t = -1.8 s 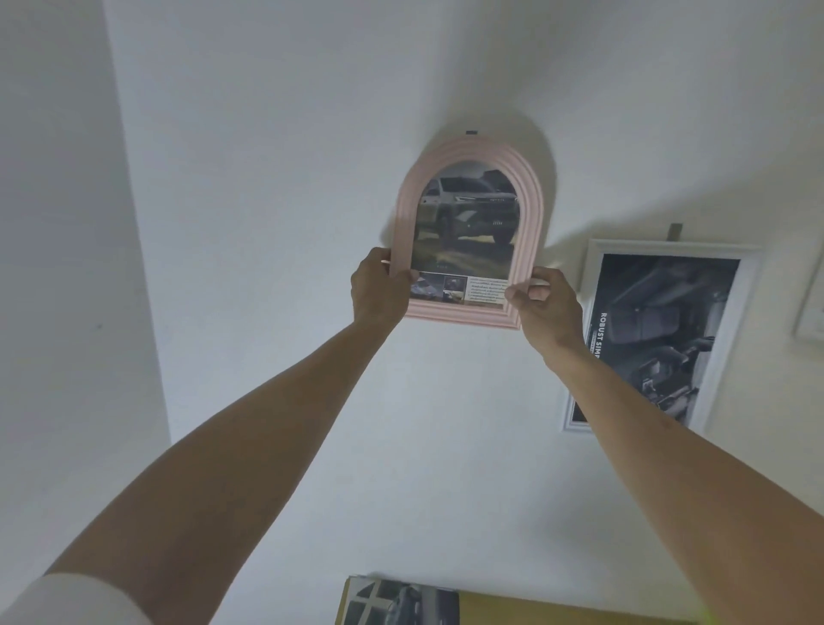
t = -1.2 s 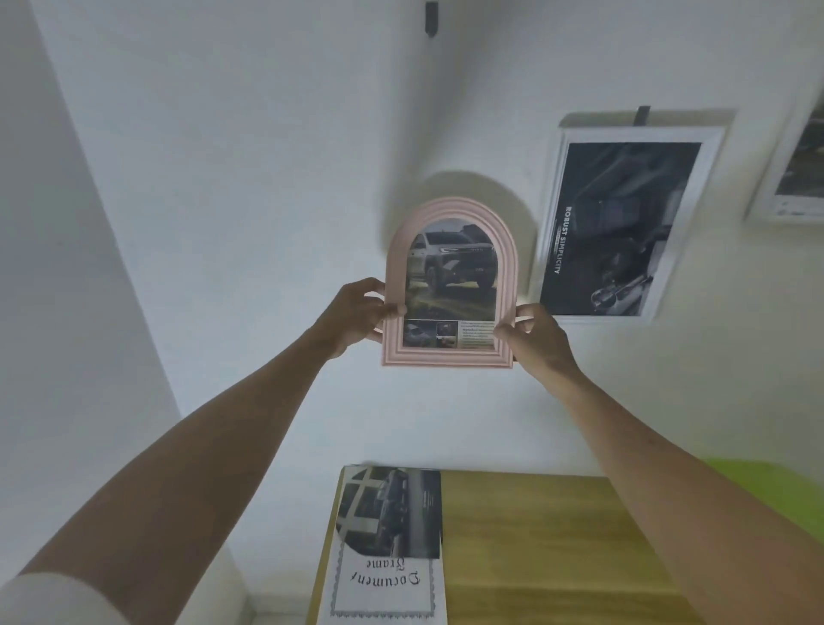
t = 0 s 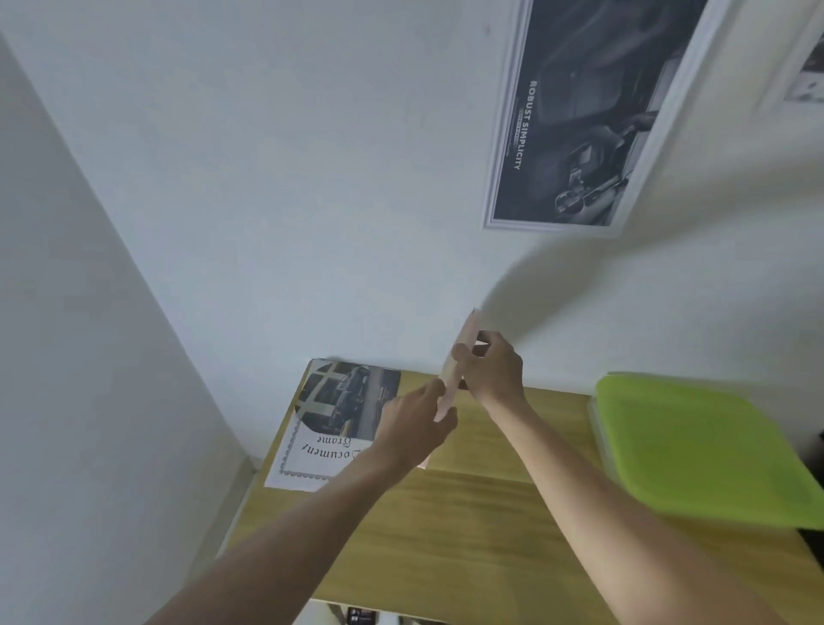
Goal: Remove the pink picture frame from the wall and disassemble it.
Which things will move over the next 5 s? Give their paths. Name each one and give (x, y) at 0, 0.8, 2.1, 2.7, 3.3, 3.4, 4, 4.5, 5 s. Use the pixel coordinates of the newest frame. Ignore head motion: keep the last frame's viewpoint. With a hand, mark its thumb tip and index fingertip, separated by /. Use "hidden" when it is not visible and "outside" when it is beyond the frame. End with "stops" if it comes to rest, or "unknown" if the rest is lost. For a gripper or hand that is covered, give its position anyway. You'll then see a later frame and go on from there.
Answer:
pink arched picture frame: (458, 361) (468, 418) (411, 421) (410, 420) (429, 434) (437, 435) (430, 436) (455, 457) (451, 460)
brown arched backing board: hidden (465, 417) (419, 427) (433, 419) (466, 440) (477, 440) (548, 471) (554, 466) (560, 465)
arched SUV print with dashboard photos on reverse: hidden hidden hidden (364, 414) (398, 423) (408, 423) (435, 429) (463, 449) (458, 452)
left hand: (455, 408)/(441, 397) (423, 404)/(420, 393) (378, 417)/(377, 409) (372, 418)/(366, 390) (398, 430)/(393, 401) (406, 431)/(400, 402) (399, 431)/(389, 402) (423, 451)/(410, 422) (419, 453)/(404, 424)
right hand: (458, 348)/(467, 340) (531, 383)/(524, 351) (452, 368)/(448, 350) (470, 417)/(479, 388) (506, 459)/(515, 430) (520, 460)/(527, 429) (597, 488)/(603, 463) (548, 486)/(554, 458) (510, 471)/(509, 458)

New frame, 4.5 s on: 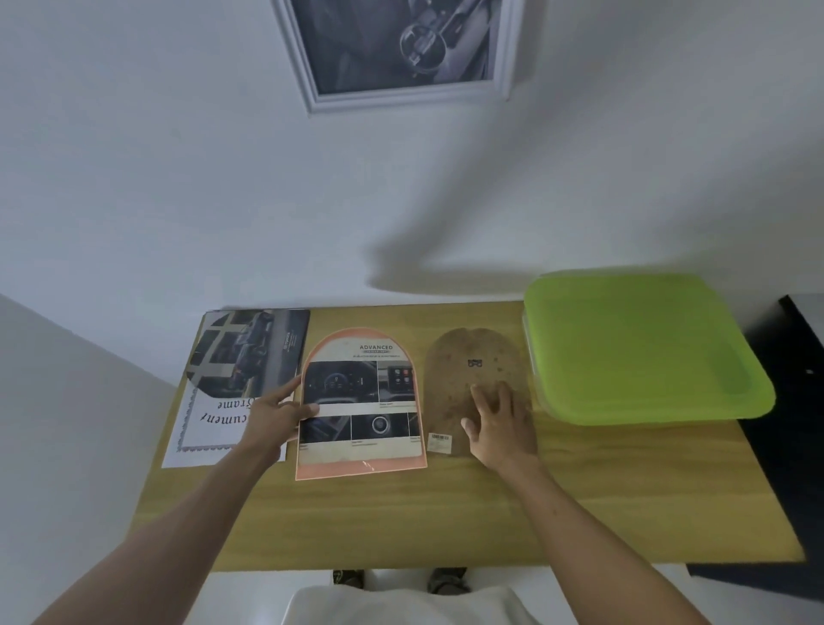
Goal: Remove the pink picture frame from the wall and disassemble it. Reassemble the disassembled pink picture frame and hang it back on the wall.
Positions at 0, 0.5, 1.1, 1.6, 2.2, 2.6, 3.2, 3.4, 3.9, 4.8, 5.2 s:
arched SUV print with dashboard photos on reverse: (362, 401) (361, 403) (363, 401) (361, 398) (383, 400) (455, 451) (612, 507) (610, 499) (610, 494) (616, 480) (616, 480)
left hand: (317, 410)/(304, 377) (317, 411)/(301, 379) (337, 422)/(313, 401) (337, 422)/(309, 394) (321, 411)/(320, 392) (400, 467)/(396, 451) (562, 531)/(563, 516) (576, 515)/(554, 483) (600, 542)/(583, 483) (482, 458)/(472, 427) (343, 421)/(333, 396)
right hand: (467, 418)/(477, 384) (422, 412)/(425, 394) (382, 419)/(388, 421) (367, 413)/(384, 394) (404, 424)/(410, 408) (495, 482)/(496, 443) (672, 534)/(660, 494) (670, 527)/(687, 480) (646, 514)/(648, 469) (528, 473)/(535, 440) (384, 429)/(393, 397)

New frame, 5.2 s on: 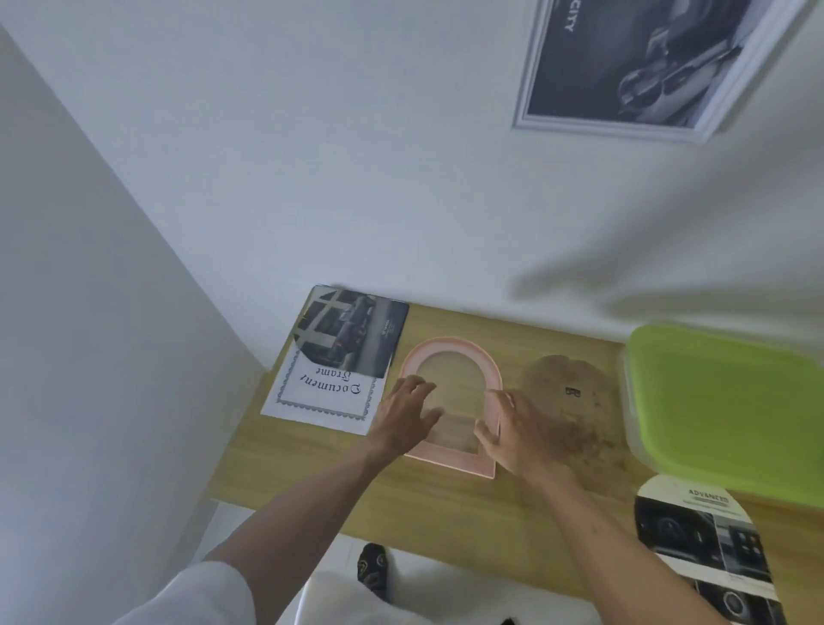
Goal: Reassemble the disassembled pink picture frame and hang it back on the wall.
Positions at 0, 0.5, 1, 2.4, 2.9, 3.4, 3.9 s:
arched dark pickup truck print: (352, 331) (352, 331) (347, 330) (434, 318) (442, 390) stops
left hand: (441, 409)/(432, 384) (351, 371)/(343, 340) (345, 368)/(342, 345) (392, 328)/(387, 306) (413, 390)/(405, 364) (410, 390)/(402, 373) (413, 385)/(404, 363)
right hand: (479, 425)/(489, 398) (367, 377)/(377, 349) (364, 372)/(368, 371) (478, 347)/(489, 326) (478, 410)/(487, 393) (478, 408)/(492, 391) (478, 403)/(493, 386)

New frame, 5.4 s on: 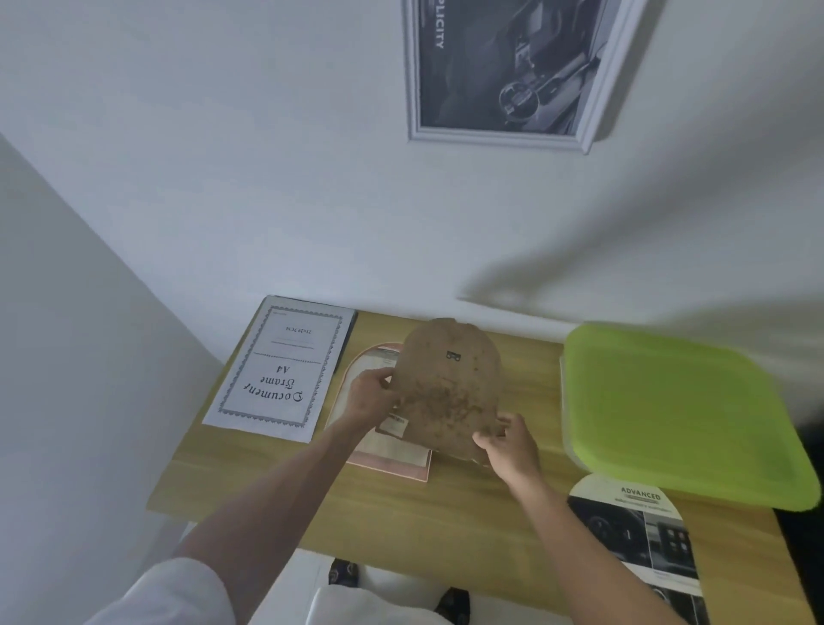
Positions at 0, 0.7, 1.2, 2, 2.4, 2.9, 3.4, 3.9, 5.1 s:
pink arched picture frame: (382, 415) (382, 415) (382, 415) (382, 415) (382, 415) (382, 415) (386, 416) (389, 366) (246, 26)
brown arched backing board: (444, 390) (380, 408) (381, 412) (380, 413) (380, 413) (380, 413) (383, 415) (391, 368) hidden
arched dark pickup truck print: (376, 412) hidden hidden hidden hidden hidden hidden hidden (240, 9)
left hand: (394, 399)/(406, 374) (323, 425)/(337, 404) (323, 419)/(329, 412) (348, 401)/(375, 353) (360, 391)/(377, 354) (334, 439)/(359, 358) (345, 387)/(350, 354) (360, 358)/(362, 339) outside
right hand: (477, 438)/(494, 421) (410, 462)/(437, 434) (410, 463)/(434, 430) (416, 457)/(408, 364) (412, 457)/(407, 361) (411, 462)/(412, 373) (418, 408)/(441, 399) (408, 346)/(441, 324) outside

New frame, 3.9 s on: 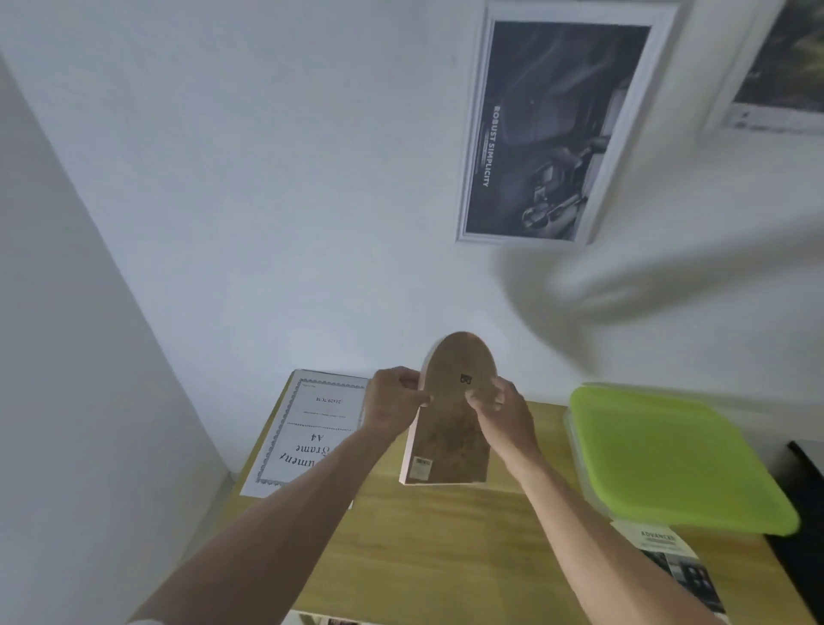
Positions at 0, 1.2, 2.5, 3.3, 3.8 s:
pink arched picture frame: (448, 412) (413, 178) (343, 24) (333, 22) (333, 10)
arched dark pickup truck print: hidden (414, 172) (342, 17) (331, 14) (332, 10)
left hand: (429, 404)/(429, 388) (353, 120)/(354, 95) outside outside outside
right hand: (470, 391)/(489, 375) (491, 82)/(491, 69) outside outside outside

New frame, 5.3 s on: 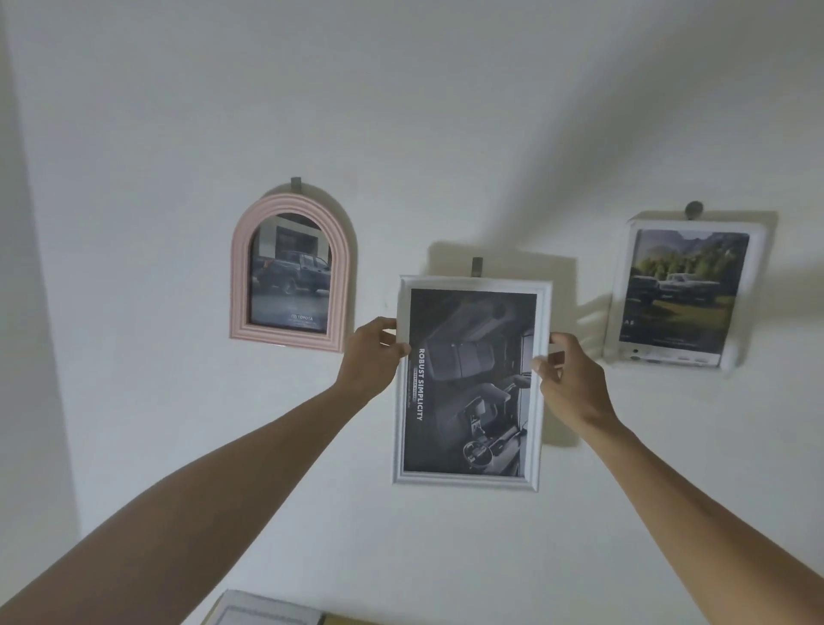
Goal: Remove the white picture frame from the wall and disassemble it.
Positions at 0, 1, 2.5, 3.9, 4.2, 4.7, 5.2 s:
white rectangular picture frame: (470, 383) outside outside outside stops
left hand: (406, 344)/(404, 327) (316, 612)/(310, 599) outside outside outside outside outside
right hand: (537, 360)/(544, 342) (385, 600)/(421, 556) outside outside outside outside outside

